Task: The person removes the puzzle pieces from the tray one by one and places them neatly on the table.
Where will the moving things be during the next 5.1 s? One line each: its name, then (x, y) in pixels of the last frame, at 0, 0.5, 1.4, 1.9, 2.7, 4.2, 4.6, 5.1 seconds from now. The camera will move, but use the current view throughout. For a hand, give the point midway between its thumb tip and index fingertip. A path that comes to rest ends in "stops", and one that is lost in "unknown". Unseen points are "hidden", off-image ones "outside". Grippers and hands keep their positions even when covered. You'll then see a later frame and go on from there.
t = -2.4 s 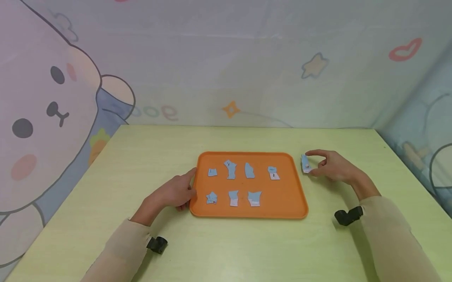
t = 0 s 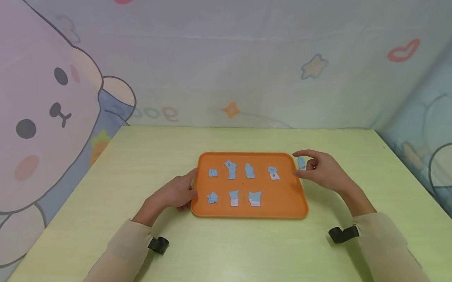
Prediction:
wide blue and white puzzle piece: (255, 199) (255, 199) (255, 199) (255, 199) (255, 197) (274, 184) (279, 182) (286, 179)
right hand: (287, 165) (273, 175) (258, 194) (256, 197) (255, 195) (274, 183) (278, 181) (284, 178)

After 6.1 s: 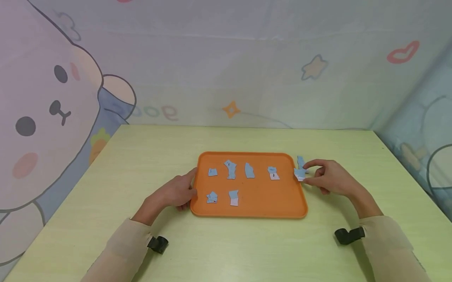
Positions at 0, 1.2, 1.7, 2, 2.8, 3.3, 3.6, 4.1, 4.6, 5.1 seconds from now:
wide blue and white puzzle piece: (300, 175) (319, 170) (319, 168) stops
right hand: (297, 174) (314, 170) (314, 167) (315, 165) (313, 165) (312, 160) (308, 159) (295, 163) (280, 169) (265, 175)

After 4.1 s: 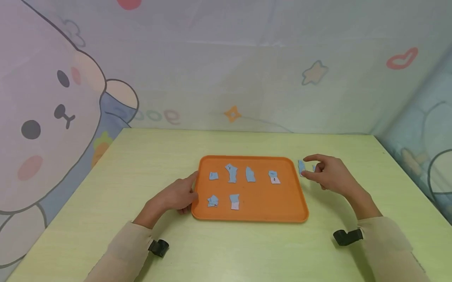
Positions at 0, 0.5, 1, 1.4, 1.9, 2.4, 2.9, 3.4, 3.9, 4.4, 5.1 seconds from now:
small blue and white puzzle piece: (234, 201) (234, 201) (234, 201) (234, 201) (234, 201) (234, 201) (234, 201) (234, 201) (235, 201) (242, 195) (258, 189)
right hand: (296, 167) (281, 172) (266, 179) (255, 185) (245, 193) (240, 199) (237, 199) (236, 199) (236, 199) (243, 194) (258, 188)

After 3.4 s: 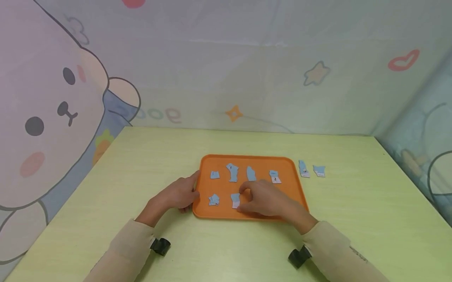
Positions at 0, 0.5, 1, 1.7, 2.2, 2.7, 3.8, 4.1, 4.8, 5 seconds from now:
small blue and white puzzle piece: (236, 201) (236, 200) (243, 195) (259, 188) (272, 186) (282, 183) (299, 175) (305, 174) (311, 173) (314, 173)
right hand: (237, 198) (237, 198) (244, 193) (259, 187) (270, 185) (280, 182) (296, 176) (300, 174) (307, 173) (309, 173)

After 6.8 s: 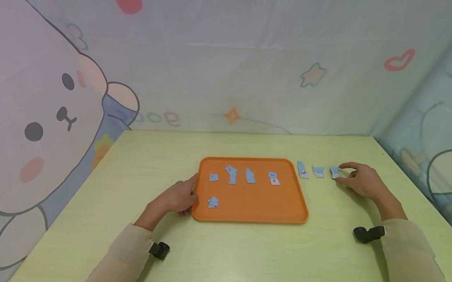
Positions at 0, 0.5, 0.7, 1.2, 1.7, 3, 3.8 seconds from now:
right hand: (328, 171) (328, 171) (328, 171) (328, 167) (317, 157) (256, 178) (227, 193)

